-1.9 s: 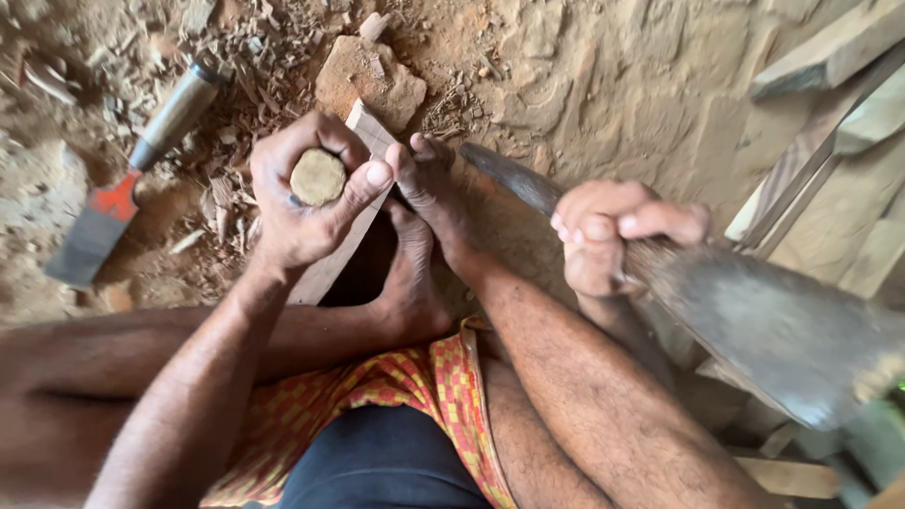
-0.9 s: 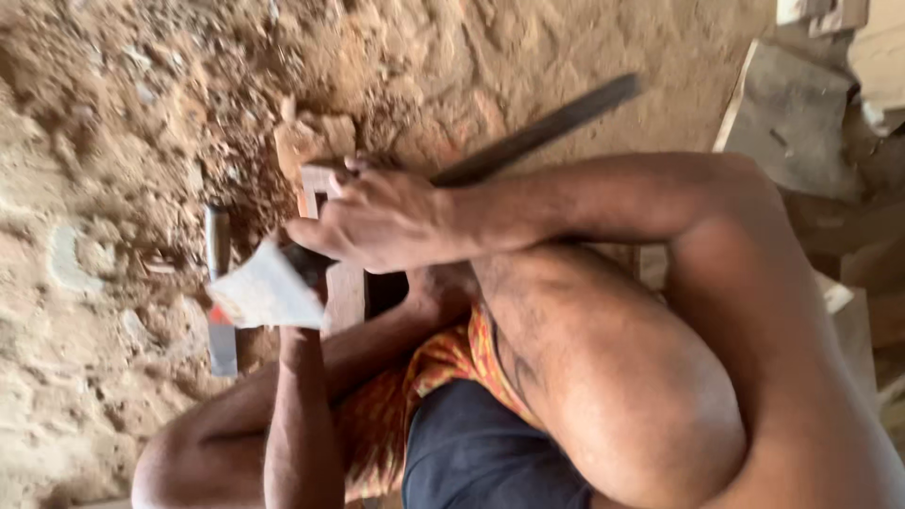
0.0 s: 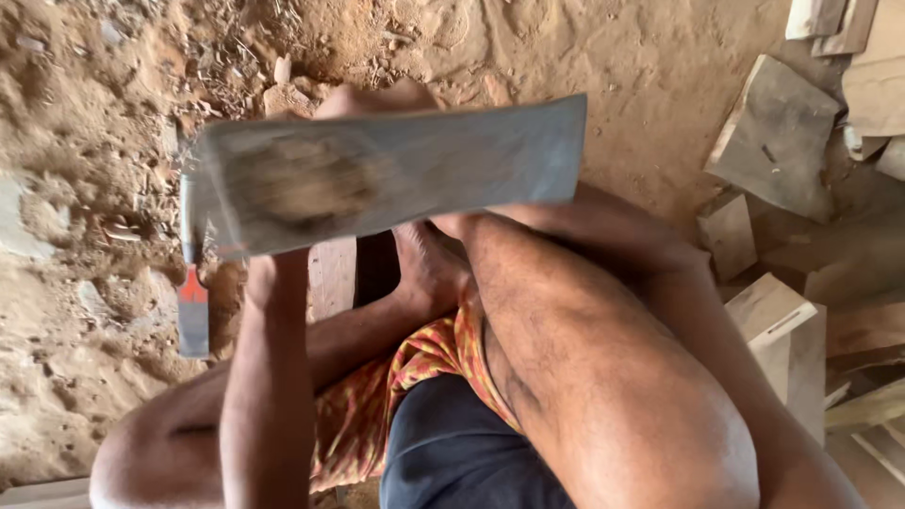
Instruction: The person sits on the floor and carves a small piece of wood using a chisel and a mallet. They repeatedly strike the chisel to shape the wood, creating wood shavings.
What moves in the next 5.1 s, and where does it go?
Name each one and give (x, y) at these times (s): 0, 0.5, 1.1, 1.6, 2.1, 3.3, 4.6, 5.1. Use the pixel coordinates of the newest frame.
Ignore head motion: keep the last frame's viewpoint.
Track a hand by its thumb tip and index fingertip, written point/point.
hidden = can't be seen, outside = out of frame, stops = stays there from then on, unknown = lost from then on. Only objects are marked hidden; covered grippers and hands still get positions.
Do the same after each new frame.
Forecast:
narrow chisel with wooden handle: (310, 260) (323, 274) (244, 228) (329, 221) (345, 145) (344, 121) hidden (326, 264)
adze with metal head used as a mallet: (389, 173) (510, 173) (534, 148) (506, 149) (509, 46) (502, 10) (522, 19) (532, 72)
left hand: (297, 143)/(309, 160) (339, 262)/(329, 246) (306, 208)/(285, 218) (367, 217)/(352, 207) (378, 159)/(371, 142) (364, 87)/(361, 73) (360, 159)/(358, 153) (359, 238)/(347, 247)
right hand: (354, 138)/(348, 134) (344, 148)/(337, 144) (417, 129)/(446, 102) (411, 156)/(408, 132) (420, 96)/(392, 41) (426, 14)/outside (414, 51)/(439, 37) (342, 112)/(347, 101)

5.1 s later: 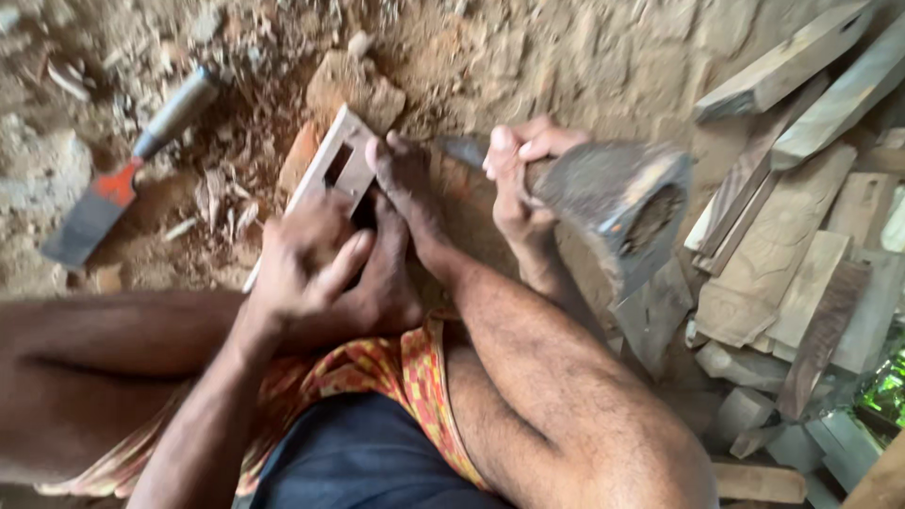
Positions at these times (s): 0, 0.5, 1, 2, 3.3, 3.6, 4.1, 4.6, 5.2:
narrow chisel with wooden handle: (314, 247) (315, 251) (309, 151) (384, 160) (321, 222) (321, 221) (258, 116) (330, 146) (335, 171)
adze with metal head used as a mallet: (587, 191) (581, 199) (583, 260) (566, 178) (588, 226) (565, 235) (619, 290) (616, 262) (440, 166)
left hand: (363, 239)/(344, 242) (356, 272)/(345, 276) (383, 173)/(348, 161) (399, 185)/(409, 158) (359, 227)/(353, 237) (366, 255)/(342, 268) (343, 162)/(308, 115) (389, 152)/(359, 146) (373, 149)/(350, 104)
right hand: (416, 126)/(424, 119) (348, 138)/(356, 108) (375, 136)/(386, 117) (489, 176)/(488, 153) (384, 162)/(391, 159) (362, 152)/(375, 145) (381, 146)/(394, 149) (544, 218)/(579, 215) (394, 188)/(391, 159)

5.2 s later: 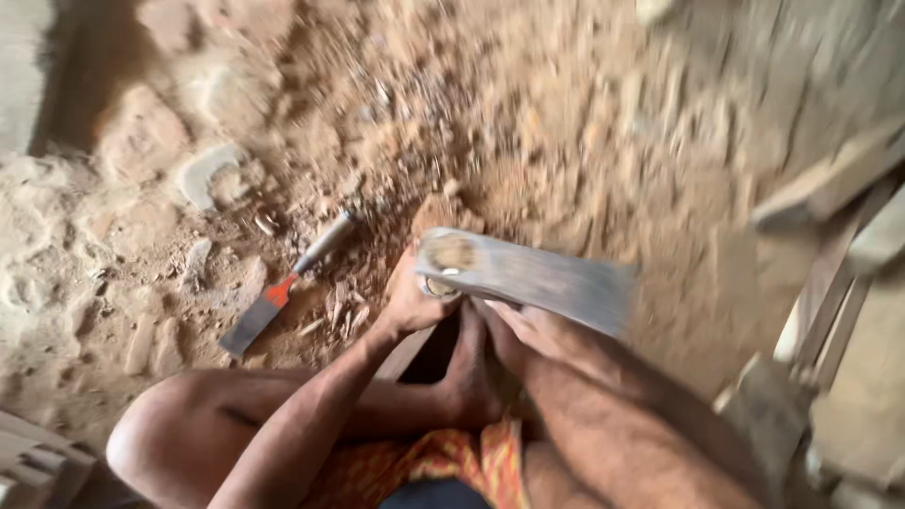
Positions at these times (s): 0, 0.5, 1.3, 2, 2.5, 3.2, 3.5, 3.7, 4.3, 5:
narrow chisel with wooden handle: (438, 286) (439, 286) (441, 285) (362, 279) (356, 292) (408, 276) (435, 302) (443, 293) (468, 268) (427, 279)
adze with metal head used as a mallet: (523, 280) (532, 280) (678, 310) (652, 350) (628, 374) (640, 370) (617, 353) (575, 352) (712, 253) (632, 285)
left hand: (468, 268)/(451, 237) (483, 290)/(485, 271) (460, 318)/(448, 316) (435, 311)/(422, 242) (408, 258)/(399, 240) (450, 292)/(429, 292) (468, 320)/(453, 309) (446, 327)/(452, 300) (492, 279)/(495, 271) (475, 287)/(477, 275)
right hand: (487, 297)/(485, 276) (511, 303)/(505, 274) (518, 278)/(524, 270) (457, 268)/(458, 247) (546, 312)/(584, 314) (557, 312)/(596, 315) (536, 310)/(563, 299) (519, 309)/(535, 298) (690, 297)/(674, 271) (499, 267)/(497, 247)

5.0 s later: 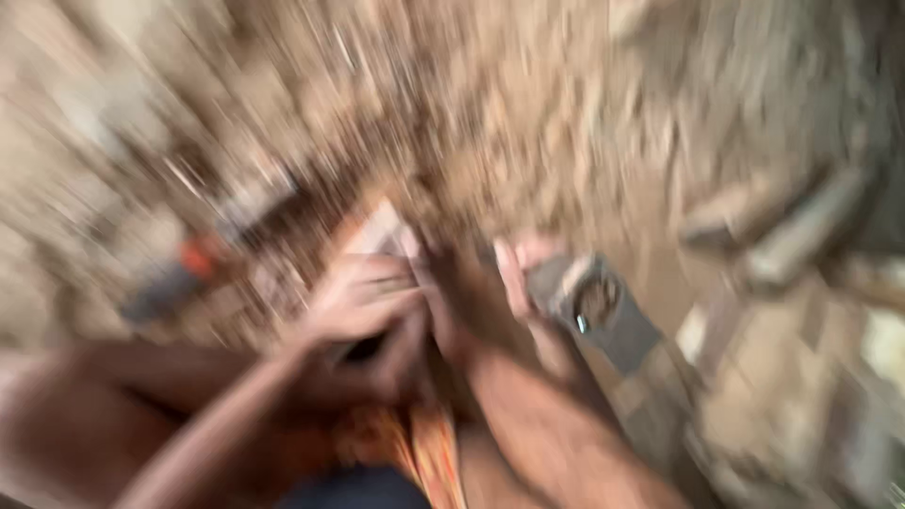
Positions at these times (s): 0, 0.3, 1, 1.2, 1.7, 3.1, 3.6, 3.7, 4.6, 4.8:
narrow chisel with wooden handle: (376, 268) (355, 272) (393, 264) (384, 281) (405, 234) (382, 303) (351, 294) (349, 266) (370, 263) (358, 260)
adze with metal head used as a mallet: (580, 294) (595, 312) (628, 378) (596, 337) (560, 280) (584, 251) (572, 315) (577, 325) hidden hidden
left hand: (428, 282)/(432, 270) (393, 295)/(375, 294) (439, 280)/(417, 276) (422, 291)/(404, 286) (428, 266)/(432, 252) (407, 320)/(397, 316) (381, 310)/(357, 320) (379, 300)/(352, 306) (403, 282)/(383, 273) (385, 263)/(365, 257)
right hand: (454, 263)/(453, 242) (405, 280)/(408, 261) (423, 282)/(425, 255) (523, 312)/(523, 271) (489, 312)/(480, 277) (519, 223)/(541, 224) (503, 266)/(529, 270) (501, 273)/(526, 274) unknown

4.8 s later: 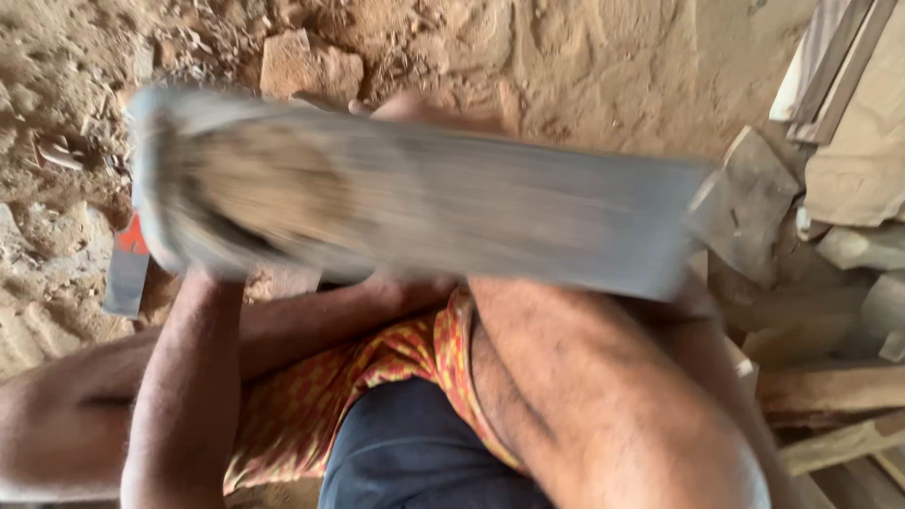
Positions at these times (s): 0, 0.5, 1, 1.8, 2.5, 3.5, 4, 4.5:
narrow chisel with wooden handle: (284, 172) (242, 178) hidden hidden hidden (277, 231) (164, 134) (253, 109)
left hand: (318, 161)/(295, 164) (295, 157)/(276, 161) (298, 175)/(283, 175) (287, 190)/(276, 187) (277, 180)/(272, 174) (283, 189)/(284, 176) (161, 96)/(189, 91) (319, 123)/(297, 116)

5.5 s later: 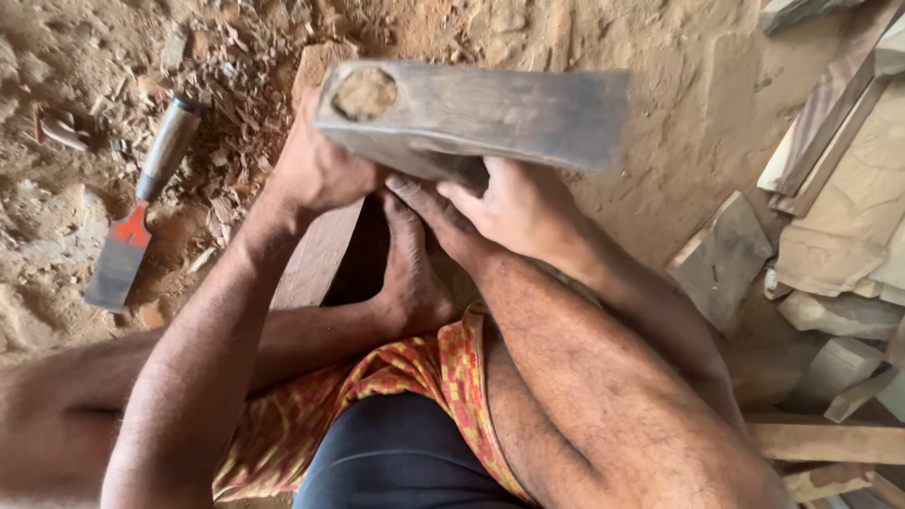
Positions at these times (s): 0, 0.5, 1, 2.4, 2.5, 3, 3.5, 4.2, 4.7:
narrow chisel with wooden handle: (357, 89) (377, 74) (386, 61) (312, 127) (345, 123) (378, 117) (425, 59) (405, 53) (413, 47)
adze with metal head used as a mallet: (474, 127) (488, 85) (681, 27) (669, 224) (682, 229) (638, 88) (708, 65) (503, 66) outside
left hand: (403, 134)/(402, 123) (413, 79)/(404, 72) (421, 75)/(405, 84) (378, 119)/(358, 133) (405, 119)/(382, 129) (422, 119)/(395, 131) (455, 73)/(444, 74) (435, 81)/(439, 75) (432, 65)/(431, 67)
right hand: (449, 175)/(455, 153) (477, 147)/(485, 156) outside (569, 189)/(613, 177) (575, 199)/(614, 181) (507, 157)/(497, 101) (402, 160)/(440, 130) (497, 135)/(511, 127) outside

